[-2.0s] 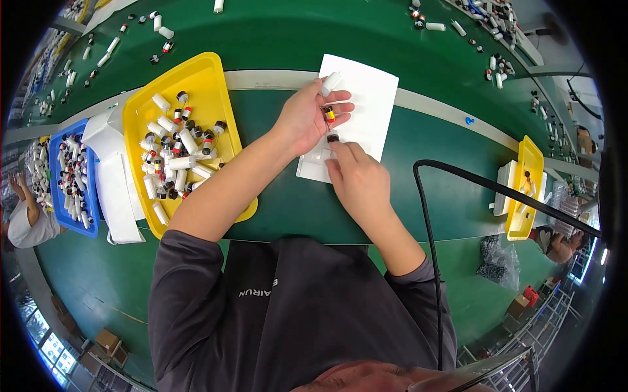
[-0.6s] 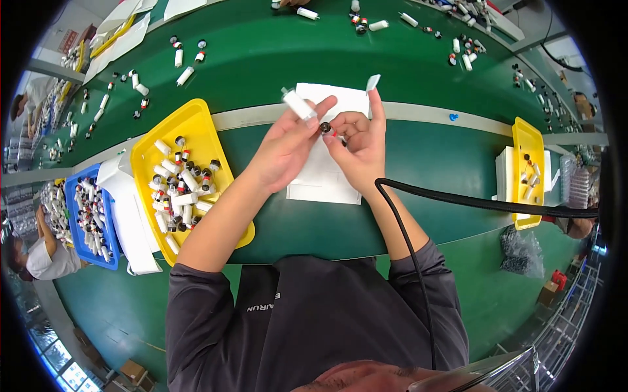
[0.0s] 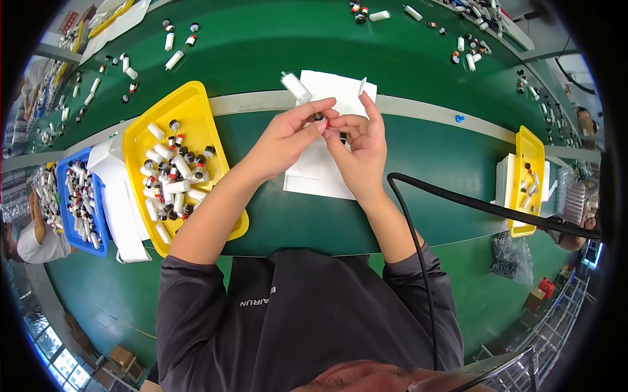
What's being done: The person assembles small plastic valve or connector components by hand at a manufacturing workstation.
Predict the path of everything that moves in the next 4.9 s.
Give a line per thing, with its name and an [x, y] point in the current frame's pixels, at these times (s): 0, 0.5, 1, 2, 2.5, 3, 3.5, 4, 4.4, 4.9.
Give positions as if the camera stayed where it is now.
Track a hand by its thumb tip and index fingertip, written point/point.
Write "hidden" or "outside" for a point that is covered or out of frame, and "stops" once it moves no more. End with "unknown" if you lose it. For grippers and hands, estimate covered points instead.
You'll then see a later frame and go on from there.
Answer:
white tube valve assembly with black caps: [319, 118] [303, 114] [300, 111] [304, 115] [303, 117] [308, 112] [304, 91] [212, 56] stops
white tube valve assembly with black caps: [367, 17] [367, 17] [367, 17] [367, 17] [367, 17] [367, 17] [367, 17] [367, 17] outside [371, 108]
small white label: [362, 86] [341, 95] [332, 119] [334, 117] [318, 120] [316, 116] hidden hidden hidden hidden
left hand: [321, 122]/[333, 104] [317, 124]/[324, 104] [314, 121]/[319, 100] [315, 126]/[321, 104] [317, 130]/[324, 105] [312, 123]/[322, 105] [294, 101]/[296, 85] [287, 22]/[282, 4] [299, 11]/outside [340, 83]/[355, 86]
right hand: [331, 131]/[360, 93] [325, 132]/[343, 99] [331, 128]/[342, 115] [336, 123]/[337, 117] [329, 119]/[322, 121] [326, 121]/[331, 114] [330, 136]/[330, 106] [345, 124]/[347, 112] [357, 125]/[364, 118] [349, 128]/[362, 117]

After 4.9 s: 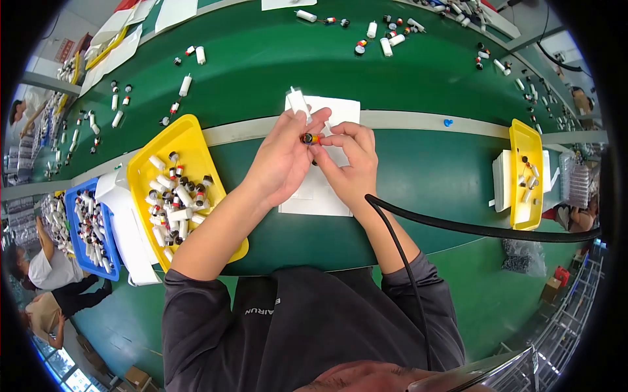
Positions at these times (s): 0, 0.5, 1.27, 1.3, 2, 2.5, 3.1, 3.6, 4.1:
white tube valve assembly with black caps: [310, 139] [323, 141] [307, 135] [307, 135] [320, 135] [322, 136] [317, 132] stops
small white label: hidden hidden [339, 162] [339, 161] [344, 128] [339, 135] [335, 141] [347, 133] [325, 137]
left hand: [298, 111]/[315, 110] [323, 146]/[332, 127] [309, 131]/[315, 121] [310, 132]/[316, 122] [319, 137]/[327, 125] [326, 140]/[332, 125] [319, 137]/[326, 119] [326, 145]/[330, 123] [326, 151]/[331, 128]
right hand: [317, 151]/[327, 139] [333, 152]/[337, 147] [343, 161]/[346, 153] [343, 160]/[345, 153] [341, 155]/[348, 126] [335, 151]/[352, 123] [335, 151]/[340, 136] [349, 142]/[354, 127] [334, 143]/[329, 135]

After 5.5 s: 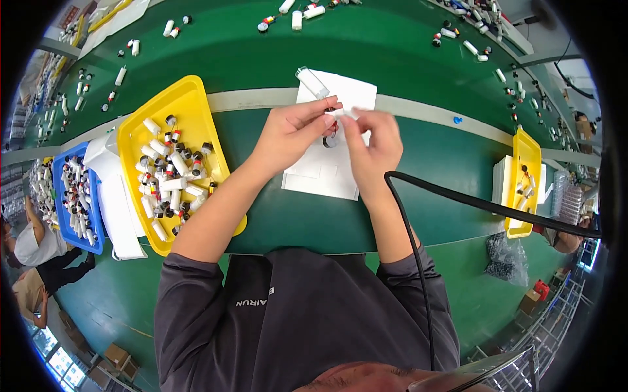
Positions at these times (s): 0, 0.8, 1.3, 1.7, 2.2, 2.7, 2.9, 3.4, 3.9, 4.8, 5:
white tube valve assembly with black caps: [331, 114] [193, 40] stops
white tube valve assembly with black caps: [271, 19] [271, 4] [269, 4] [338, 131] [341, 123] [341, 131] [343, 134] [360, 142] [360, 118] [379, 127] [377, 130]
white label backing sheet: [329, 136] [329, 136] [329, 136] [329, 136] [353, 134] [357, 129] [358, 131] [363, 139] stops
small white label: hidden hidden hidden hidden [355, 176] [373, 157] [364, 170] [359, 177] hidden hidden hidden
left hand: [331, 120]/[338, 102] [271, 6]/[261, 2] outside [316, 136]/[350, 76] [333, 120]/[345, 106] [344, 126]/[351, 117] [347, 139]/[353, 124] [356, 185]/[364, 135] [357, 125]/[364, 101] [372, 129]/[383, 127] [369, 126]/[380, 114]
right hand: [349, 117]/[352, 106] [332, 184]/[331, 169] [342, 178]/[342, 168] [347, 180]/[350, 171] [366, 177]/[368, 172] [387, 157]/[390, 153] [382, 166]/[382, 159] [367, 174]/[370, 169] [357, 151]/[369, 137] [383, 138]/[388, 137] [380, 145]/[386, 140]

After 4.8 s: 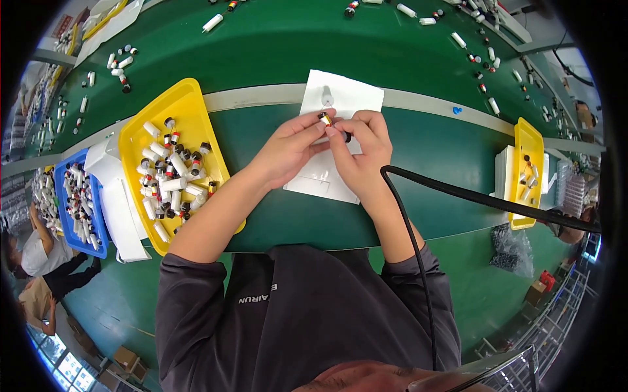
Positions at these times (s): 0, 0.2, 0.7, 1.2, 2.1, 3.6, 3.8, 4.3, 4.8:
white tube valve assembly with black caps: [326, 120] [314, 123] [295, 117] [293, 116] [293, 118] [221, 40] stops
white tube valve assembly with black caps: [227, 12] [227, 12] [227, 12] [227, 12] [227, 12] outside [302, 22] [360, 115] [378, 116]
left hand: [322, 122]/[338, 119] [318, 120]/[332, 107] [316, 120]/[329, 104] [322, 127]/[329, 101] [322, 132]/[330, 108] outside [297, 12]/[308, 11] [343, 93]/[357, 93] [375, 123]/[382, 106]
right hand: [333, 131]/[338, 129] [330, 138]/[334, 133] [333, 138]/[336, 134] [333, 138]/[334, 132] [327, 123]/[340, 115] [350, 177]/[352, 167] [358, 177]/[361, 169] [382, 158]/[393, 150] [380, 126]/[402, 100]

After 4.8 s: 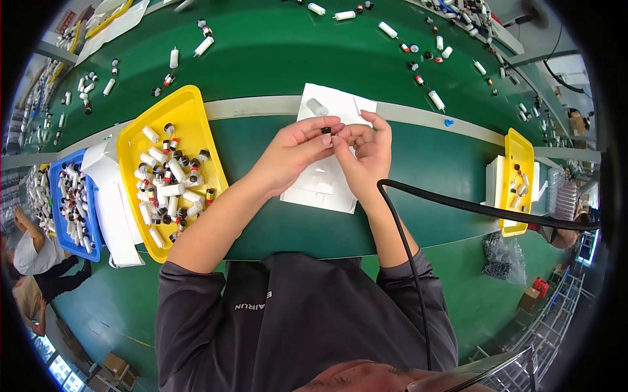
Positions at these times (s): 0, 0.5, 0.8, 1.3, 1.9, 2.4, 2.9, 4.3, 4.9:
white tube valve assembly with black caps: [327, 131] [335, 127] [344, 133] [355, 140] [364, 127] [274, 53] stops
white tube valve assembly with black caps: [309, 5] [309, 5] [309, 5] [309, 5] [309, 5] [309, 5] [320, 23] [385, 136] [391, 129]
small white label: [357, 106] [346, 124] [342, 136] [341, 140] hidden hidden hidden hidden hidden
left hand: [328, 138]/[340, 120] [331, 132]/[337, 113] [338, 143]/[346, 116] [345, 148]/[353, 125] [333, 125]/[340, 109] [254, 29]/[256, 15] outside/[297, 11] [371, 134]/[368, 92] [379, 135]/[387, 119]
right hand: [336, 141]/[359, 113] [336, 146]/[356, 126] [347, 143]/[352, 136] [351, 139]/[350, 140] [355, 154]/[348, 131] [356, 196]/[355, 182] [360, 192]/[365, 187] [373, 151]/[399, 130] [389, 149]/[406, 135]

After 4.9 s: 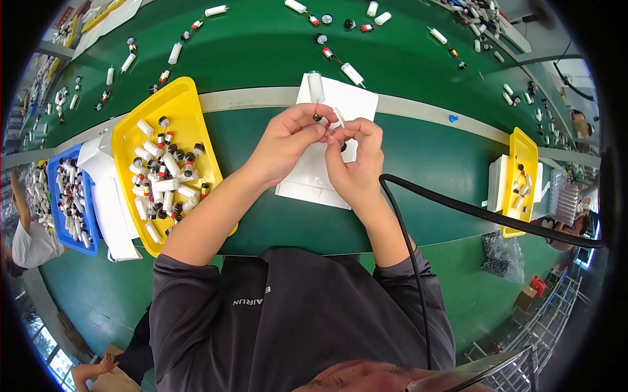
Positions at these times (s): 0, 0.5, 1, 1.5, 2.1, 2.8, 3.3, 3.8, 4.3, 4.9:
white tube valve assembly with black caps: [320, 120] [327, 117] [331, 121] [326, 115] [324, 112] [322, 110] [327, 104] [170, 33] stops
white tube valve assembly with black caps: [329, 54] [329, 54] [329, 54] [329, 54] [329, 54] [329, 54] [329, 54] [329, 54] outside [327, 42]
left hand: [320, 126]/[331, 107] [332, 126]/[341, 106] [334, 132]/[346, 108] [327, 124]/[341, 101] [325, 128]/[335, 102] [311, 129]/[330, 99] [321, 117]/[328, 94] [188, 49]/[184, 34] [230, 13]/[228, 7] [232, 63]/[228, 58]
right hand: [331, 140]/[348, 125] [344, 134]/[354, 127] [346, 116]/[343, 120] [335, 119]/[335, 109] [336, 117]/[334, 111] [322, 122]/[328, 108] [321, 119]/[329, 100] [341, 172]/[343, 154] [351, 192]/[350, 181] [351, 191]/[351, 179]

